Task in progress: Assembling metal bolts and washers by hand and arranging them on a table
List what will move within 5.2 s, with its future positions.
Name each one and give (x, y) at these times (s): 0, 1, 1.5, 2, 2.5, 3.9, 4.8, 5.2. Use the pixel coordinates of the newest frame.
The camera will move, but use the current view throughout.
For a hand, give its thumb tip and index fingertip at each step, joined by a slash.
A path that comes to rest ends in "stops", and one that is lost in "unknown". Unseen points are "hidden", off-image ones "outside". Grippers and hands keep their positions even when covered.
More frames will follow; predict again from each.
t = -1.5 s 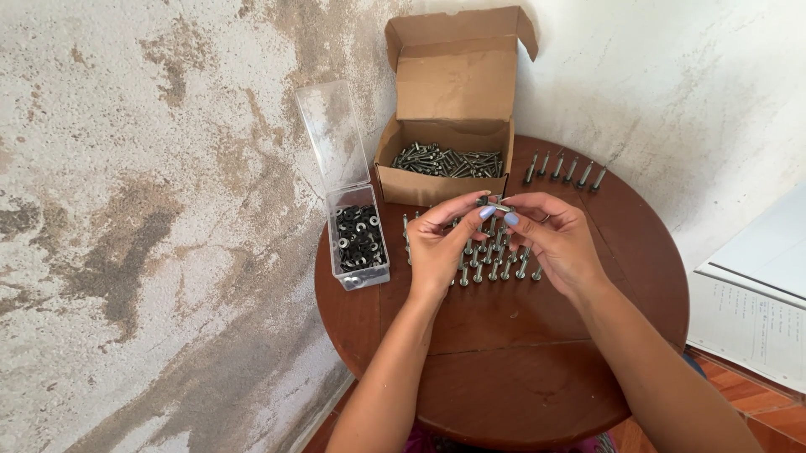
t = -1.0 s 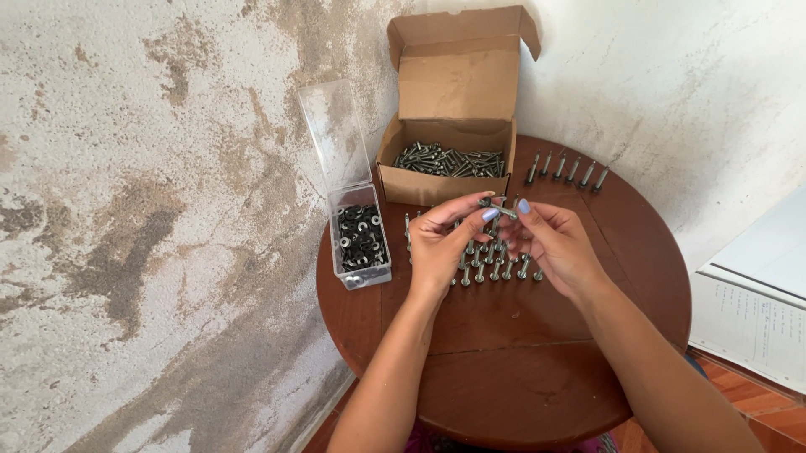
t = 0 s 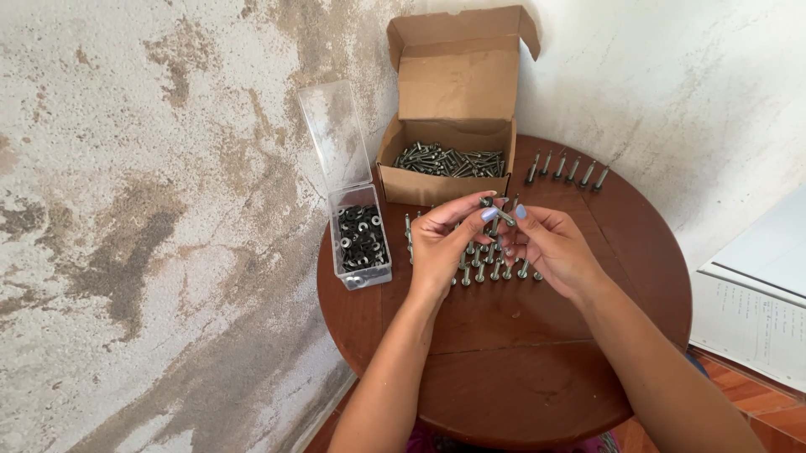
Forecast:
right hand: (515, 207)/(500, 226) (518, 205)/(501, 221) (510, 219)/(499, 211) (520, 207)/(504, 226) (511, 223)/(507, 206) (515, 225)/(509, 212) (510, 229)/(510, 209) (514, 218)/(500, 221)

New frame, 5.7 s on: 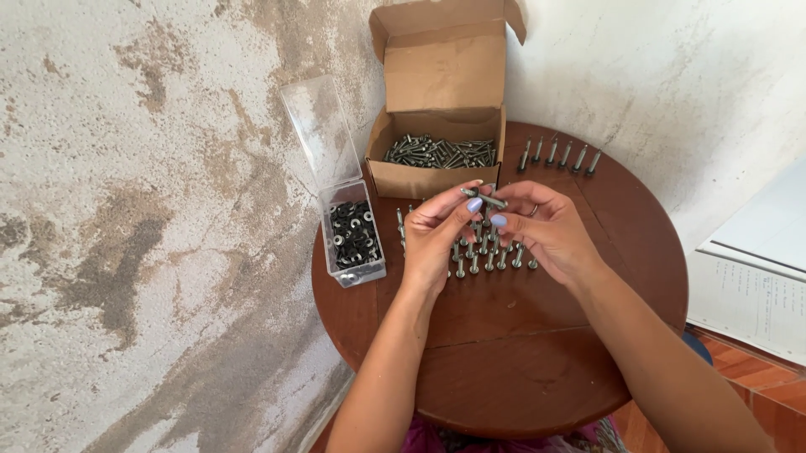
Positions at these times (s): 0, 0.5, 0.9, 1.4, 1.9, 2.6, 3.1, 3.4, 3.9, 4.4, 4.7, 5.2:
right hand: (498, 219)/(496, 194) (508, 197)/(491, 208) (499, 212)/(497, 192) (509, 196)/(495, 212) (501, 215)/(503, 193) (511, 191)/(499, 214) (508, 200)/(500, 204) (505, 208)/(502, 193) (514, 193)/(503, 206) (504, 212)/(502, 195) (509, 202)/(501, 203) (516, 193)/(502, 213)

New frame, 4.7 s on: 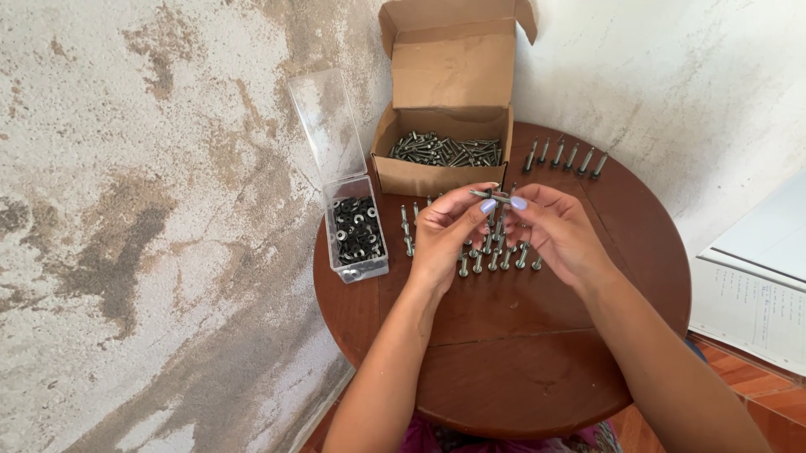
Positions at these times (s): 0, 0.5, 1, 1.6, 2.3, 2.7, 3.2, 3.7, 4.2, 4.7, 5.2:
right hand: (517, 202)/(508, 202) (523, 193)/(509, 212) (515, 210)/(512, 195) (521, 193)/(513, 217) (510, 215)/(509, 193) (510, 208)/(506, 198) (516, 196)/(500, 212) (509, 212)/(509, 194) (511, 200)/(500, 209) (516, 196)/(503, 221) (510, 204)/(504, 201)

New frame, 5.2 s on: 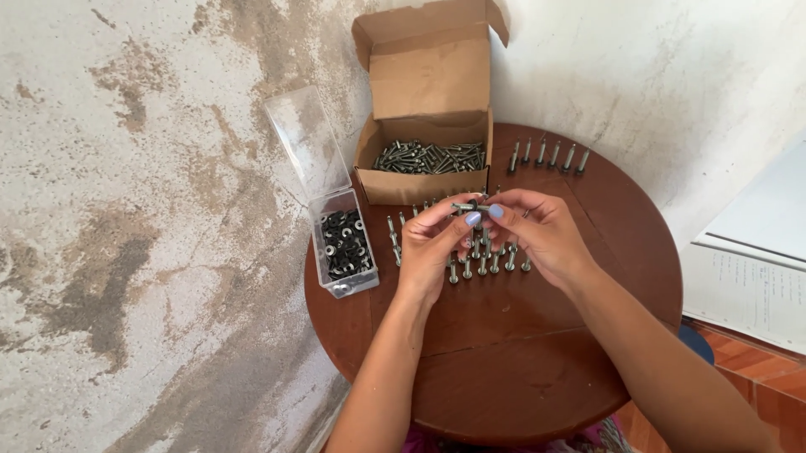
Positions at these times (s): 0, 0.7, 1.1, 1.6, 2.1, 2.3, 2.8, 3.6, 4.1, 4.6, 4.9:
silver metal bolt: (474, 208) (492, 220) (485, 210) (479, 206) (486, 212) (485, 211) (489, 224) (485, 220) (485, 226) stops
black and silver washer: (474, 206) (483, 213) (488, 216) (485, 216) (490, 223) (490, 221) (490, 229) (487, 229) (488, 233) stops
left hand: (476, 217)/(471, 196) (501, 231)/(495, 214) (490, 227)/(485, 211) (479, 219)/(487, 202) (484, 228)/(496, 213) (484, 227)/(496, 213) (486, 235)/(499, 218) (484, 236)/(492, 221) (484, 236)/(499, 222) (476, 234)/(496, 219) (477, 241)/(494, 227)
right hand: (491, 209)/(486, 206) (491, 208)/(505, 227) (514, 193)/(508, 210) (489, 225)/(473, 233) (482, 239)/(484, 238) (482, 237)/(482, 233) (493, 238)/(482, 239) (483, 242)/(481, 236) (479, 250)/(483, 235) (487, 236)/(470, 234) (487, 244)/(475, 238)

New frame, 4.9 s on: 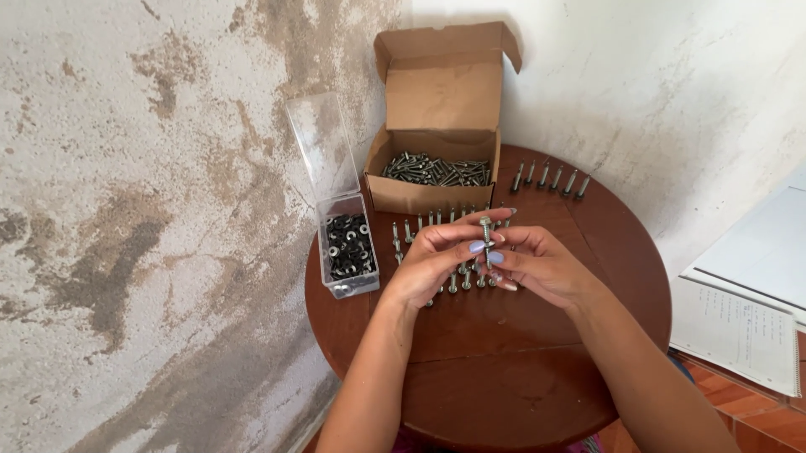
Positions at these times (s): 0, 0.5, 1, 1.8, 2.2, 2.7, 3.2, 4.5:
black and silver washer: (489, 244) (489, 238) (488, 235) stops
left hand: (484, 250)/(500, 238) (485, 244)/(497, 229) (485, 239)/(493, 225) (480, 234)/(487, 217) (487, 237)/(494, 220) (482, 232)/(487, 218) (484, 234)/(493, 222) (484, 231)/(489, 217)
right hand: (490, 256)/(479, 249) (484, 255)/(482, 243) (483, 251)/(474, 244) (481, 241)/(474, 233) (476, 248)/(479, 237) (483, 241)/(470, 235) (481, 250)/(484, 243) (486, 242)/(476, 237)

